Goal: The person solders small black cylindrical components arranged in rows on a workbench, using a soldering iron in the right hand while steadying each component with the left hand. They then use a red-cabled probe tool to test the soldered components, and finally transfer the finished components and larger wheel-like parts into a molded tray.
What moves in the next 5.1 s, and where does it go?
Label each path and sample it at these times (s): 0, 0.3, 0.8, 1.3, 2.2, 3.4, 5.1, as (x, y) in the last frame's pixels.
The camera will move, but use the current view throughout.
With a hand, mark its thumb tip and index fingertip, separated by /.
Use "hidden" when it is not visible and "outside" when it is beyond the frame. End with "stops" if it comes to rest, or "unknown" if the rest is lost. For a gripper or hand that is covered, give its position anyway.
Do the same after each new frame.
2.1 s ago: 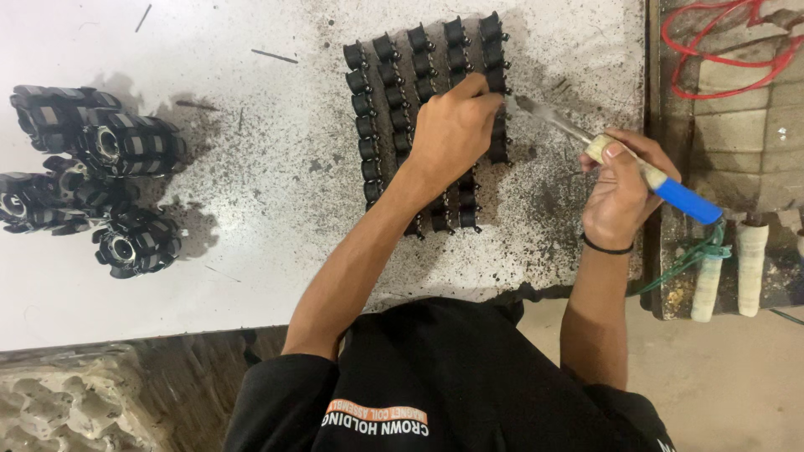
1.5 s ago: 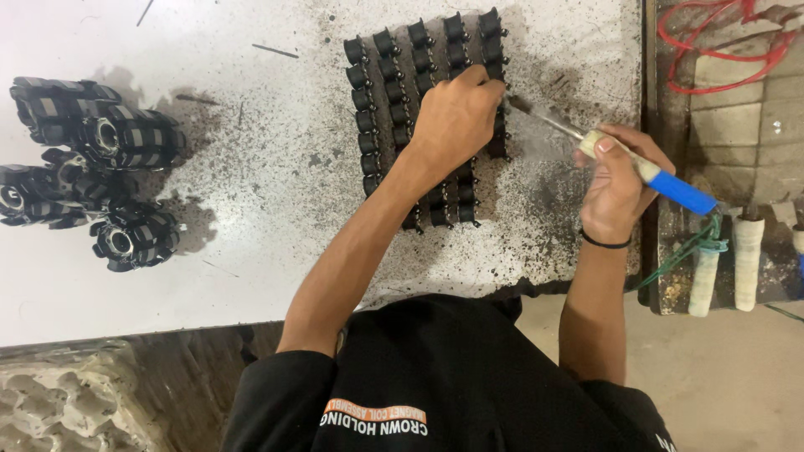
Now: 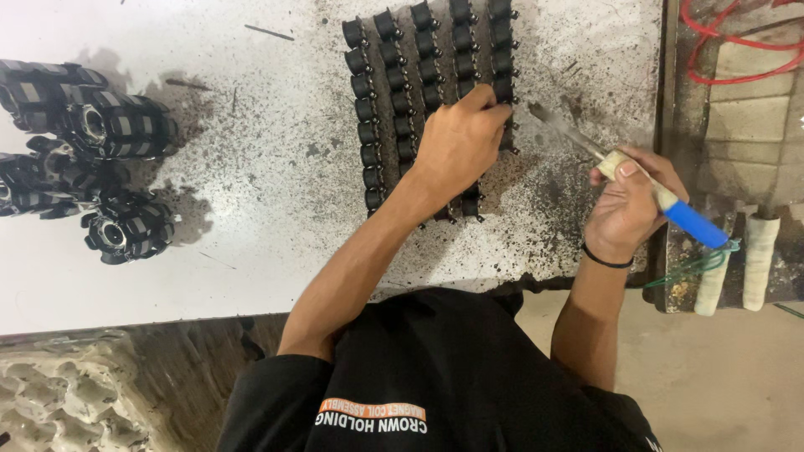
soldering iron with blue and cream handle: (634, 177) (627, 181) (635, 206) (626, 210) (630, 224) outside outside
short piece of solder wire: (513, 108) (511, 113) (497, 128) (512, 142) (509, 146) hidden hidden
left hand: (498, 125)/(504, 115) (498, 119)/(505, 113) (487, 139)/(490, 125) (492, 155)/(503, 143) (488, 163)/(501, 150) (320, 196)/(332, 178) (365, 231)/(382, 236)
right hand: (629, 167)/(624, 153) (622, 167)/(618, 155) (636, 191)/(635, 176) (619, 198)/(615, 182) (624, 213)/(633, 198) outside unknown

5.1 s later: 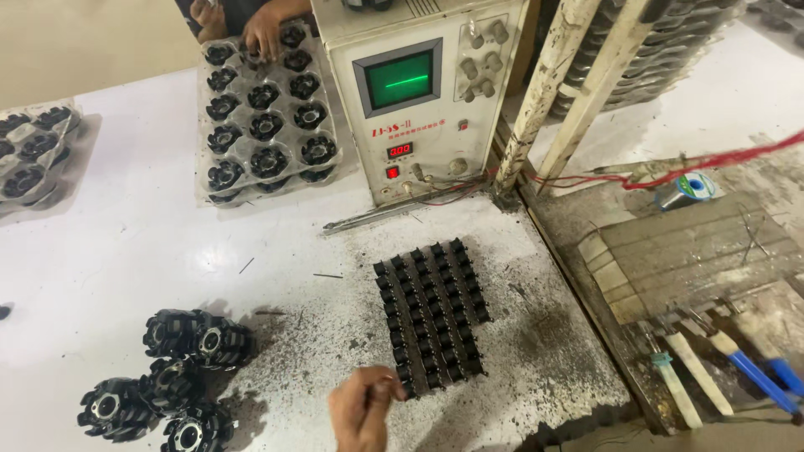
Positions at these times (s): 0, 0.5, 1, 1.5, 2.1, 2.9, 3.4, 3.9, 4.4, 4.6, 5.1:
two-pronged test probe with red cable: hidden (651, 445) outside outside (597, 329) (566, 305) (565, 290) (561, 273) (563, 258) (554, 259) (551, 244)
left hand: (379, 379)/(391, 380) outside outside outside (317, 407)/(326, 396) (335, 393)/(338, 390) (346, 389)/(340, 390) (342, 397)/(338, 396) (347, 407)/(344, 416) (345, 405)/(344, 413) (348, 407)/(346, 409)

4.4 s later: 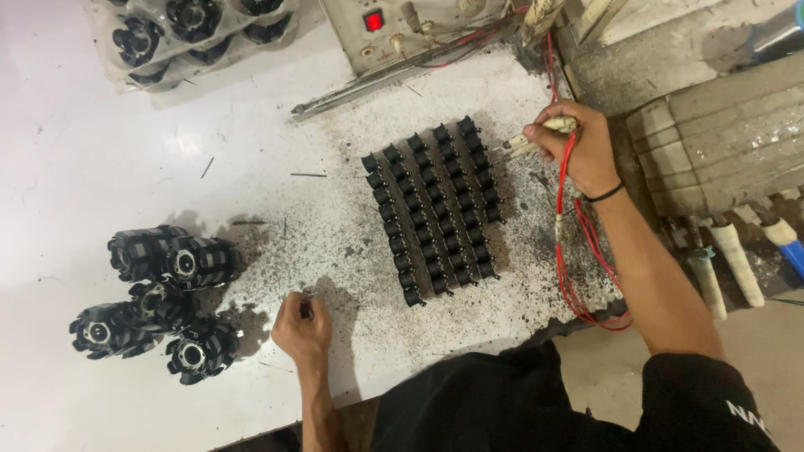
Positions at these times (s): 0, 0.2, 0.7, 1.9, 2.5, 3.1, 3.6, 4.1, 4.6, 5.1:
two-pronged test probe with red cable: (546, 131) (536, 132) (535, 113) (500, 100) (501, 124) (509, 143) (521, 159) (536, 182) (541, 201) (561, 220)
left hand: (312, 300)/(309, 308) (309, 299)/(309, 306) (313, 300)/(312, 301) (318, 294)/(311, 292) (312, 291)/(311, 291) (319, 295)/(314, 294) stops
right hand: (528, 135)/(537, 132) (518, 132)/(524, 129) (520, 115)/(527, 112) (486, 103)/(494, 99) (488, 123)/(496, 118) (496, 141)/(505, 134) (509, 160)/(515, 153) (521, 182)/(531, 174) (529, 200)/(536, 193) (543, 220)/(551, 209)

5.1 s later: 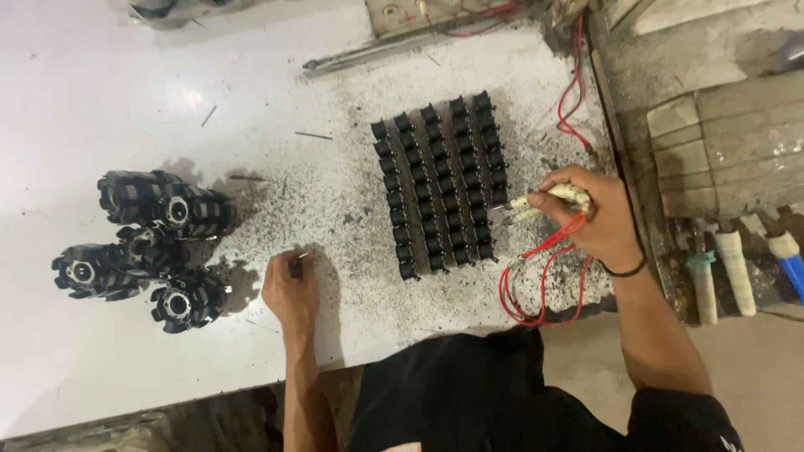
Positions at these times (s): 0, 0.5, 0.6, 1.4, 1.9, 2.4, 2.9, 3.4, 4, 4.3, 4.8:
two-pronged test probe with red cable: (550, 200) (533, 198) (533, 198) (553, 245) (547, 249) (515, 250) (507, 225) (507, 210) (500, 187) (506, 169) (499, 148)
left hand: (306, 255)/(299, 257) (304, 251)/(301, 253) (305, 253)/(302, 252) (305, 264)/(303, 261) (308, 269)/(303, 272) (305, 271)/(301, 270) (293, 273)/(298, 271) (301, 263)/(297, 262) (297, 258)/(296, 254) (303, 260)/(298, 260) (304, 263)/(303, 257)
right hand: (532, 198)/(542, 188) (519, 195)/(527, 188) (522, 199)/(529, 191) (538, 243)/(546, 235) (530, 248)/(539, 239) (499, 251)/(508, 241) (492, 226)/(502, 216) (491, 209)/(501, 202) (486, 186)/(495, 178) (495, 170)/(505, 164) (487, 150)/(497, 143)

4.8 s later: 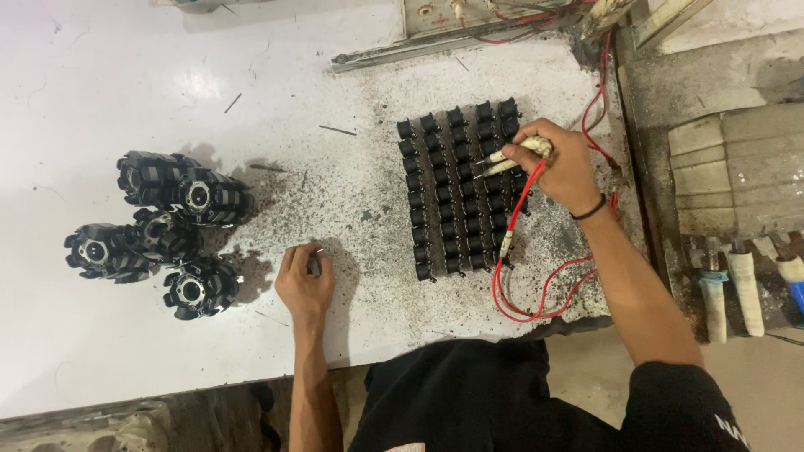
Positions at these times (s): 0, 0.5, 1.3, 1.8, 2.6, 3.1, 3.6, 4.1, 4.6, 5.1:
two-pronged test probe with red cable: (520, 152) (522, 132) (504, 112) (504, 95) (487, 105) (479, 120) (485, 140) (498, 157) (501, 184) (500, 177)
right hand: (508, 153)/(519, 147) (509, 135)/(517, 131) (492, 110)/(501, 103) (490, 91)/(500, 86) (474, 105)/(485, 101) (469, 120)/(479, 115) (474, 138)/(483, 134) (485, 158)/(495, 155) (490, 179)/(502, 173) (488, 178)/(499, 173)

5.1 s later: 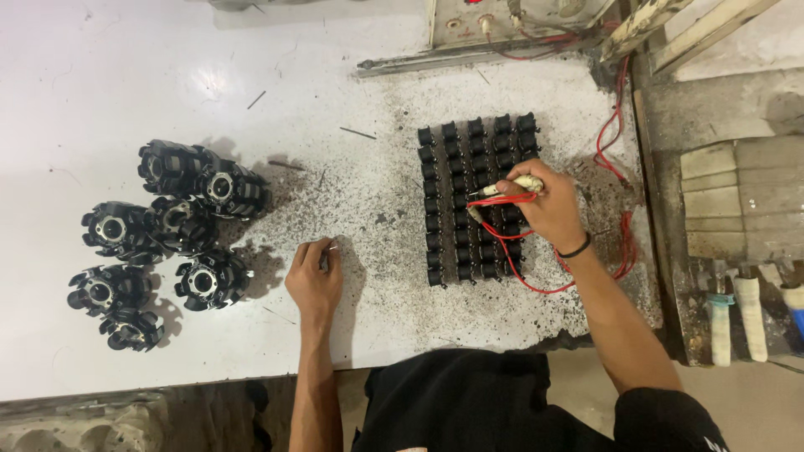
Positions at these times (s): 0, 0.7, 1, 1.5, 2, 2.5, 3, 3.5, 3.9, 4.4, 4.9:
two-pronged test probe with red cable: (513, 187) (680, 218) (513, 210) (520, 220) (509, 231) (509, 248) (519, 272) (485, 274) (478, 270) (486, 256) (489, 246)
right hand: (501, 187)/(512, 183) (640, 221)/(650, 200) (502, 209)/(511, 203) (508, 219)/(518, 213) (500, 231)/(510, 224) (496, 245)/(507, 236) (505, 272)/(515, 262) (472, 277)/(485, 267) (462, 273)/(476, 265) (472, 254)/(487, 247) (473, 245)/(486, 238)

